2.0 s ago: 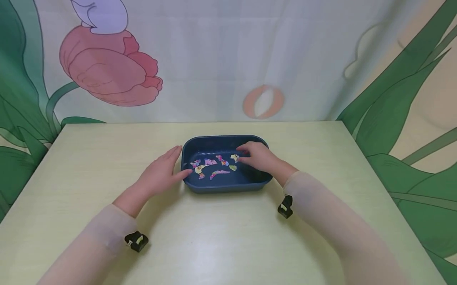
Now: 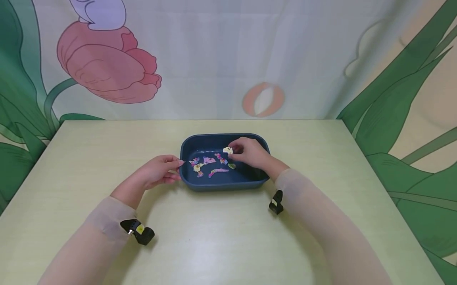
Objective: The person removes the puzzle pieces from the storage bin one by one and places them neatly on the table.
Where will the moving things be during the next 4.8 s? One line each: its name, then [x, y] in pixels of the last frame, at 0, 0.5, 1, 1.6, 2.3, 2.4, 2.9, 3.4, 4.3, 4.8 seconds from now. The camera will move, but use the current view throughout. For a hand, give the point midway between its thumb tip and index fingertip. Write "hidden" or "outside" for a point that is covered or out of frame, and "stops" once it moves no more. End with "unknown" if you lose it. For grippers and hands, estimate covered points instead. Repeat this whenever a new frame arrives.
cream-white puzzle piece: [228, 150] [241, 148] [251, 148] [263, 147] [277, 146] [278, 148] [281, 154] [280, 156] stops
right hand: [229, 151] [241, 151] [250, 151] [261, 149] [274, 148] [275, 149] [277, 154] [277, 156] [275, 147] [258, 144]

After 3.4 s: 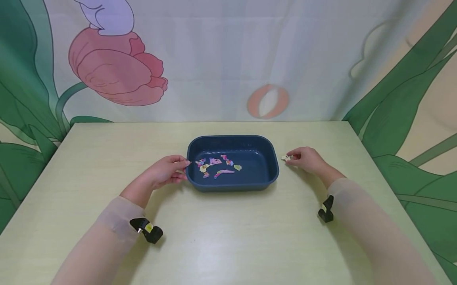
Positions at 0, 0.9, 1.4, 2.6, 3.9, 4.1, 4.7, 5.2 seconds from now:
light green puzzle piece: [238, 167] [238, 167] [238, 167] [238, 167] [235, 165] [233, 163] [238, 158] [250, 155]
right hand: [282, 158] [280, 148] [263, 145] [239, 153] [234, 164] [233, 163] [239, 158] [249, 156]

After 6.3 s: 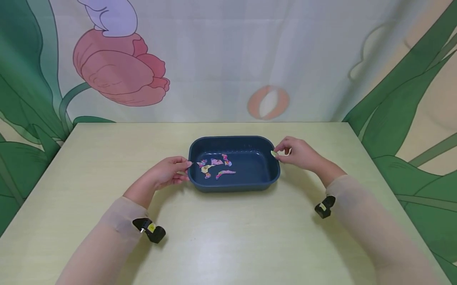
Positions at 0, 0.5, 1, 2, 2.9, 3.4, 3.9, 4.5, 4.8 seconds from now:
light green puzzle piece: [274, 154] [286, 155] [292, 157] stops
right hand: [271, 154] [282, 155] [287, 157] [288, 157] [283, 146] [267, 145] [251, 145] [233, 150] [229, 155]

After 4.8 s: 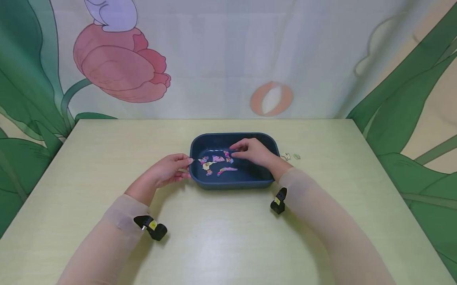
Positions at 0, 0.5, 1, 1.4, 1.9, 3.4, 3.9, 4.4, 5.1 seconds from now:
pink, blue and yellow puzzle piece: [230, 160] [230, 160] [230, 162] [229, 163] [228, 163] [245, 157] [258, 154] [270, 154] [287, 154]
right hand: [231, 152] [233, 157] [231, 161] [229, 161] [229, 163] [246, 157] [257, 156] [269, 156] [284, 155]

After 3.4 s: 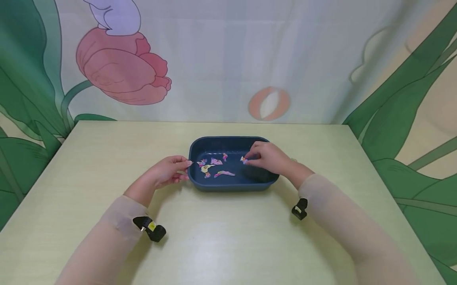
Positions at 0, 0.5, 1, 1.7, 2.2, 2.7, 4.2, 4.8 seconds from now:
pink, blue and yellow puzzle piece: [243, 160] [256, 157] [269, 158] [285, 158] [294, 159] [300, 160] [305, 162] [305, 162]
right hand: [244, 160] [256, 159] [267, 159] [282, 158] [290, 159] [296, 160] [298, 154] [271, 144]

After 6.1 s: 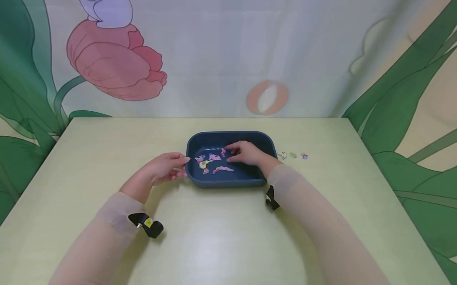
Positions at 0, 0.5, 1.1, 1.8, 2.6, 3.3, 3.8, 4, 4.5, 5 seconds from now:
small magenta puzzle piece: [223, 152] [224, 154] [224, 156] [226, 156] [231, 153] [246, 152] [261, 150] [267, 151] [277, 152] [292, 151]
right hand: [226, 153] [226, 155] [224, 155] [224, 156] [229, 153] [244, 153] [258, 152] [263, 152] [272, 152] [285, 151]

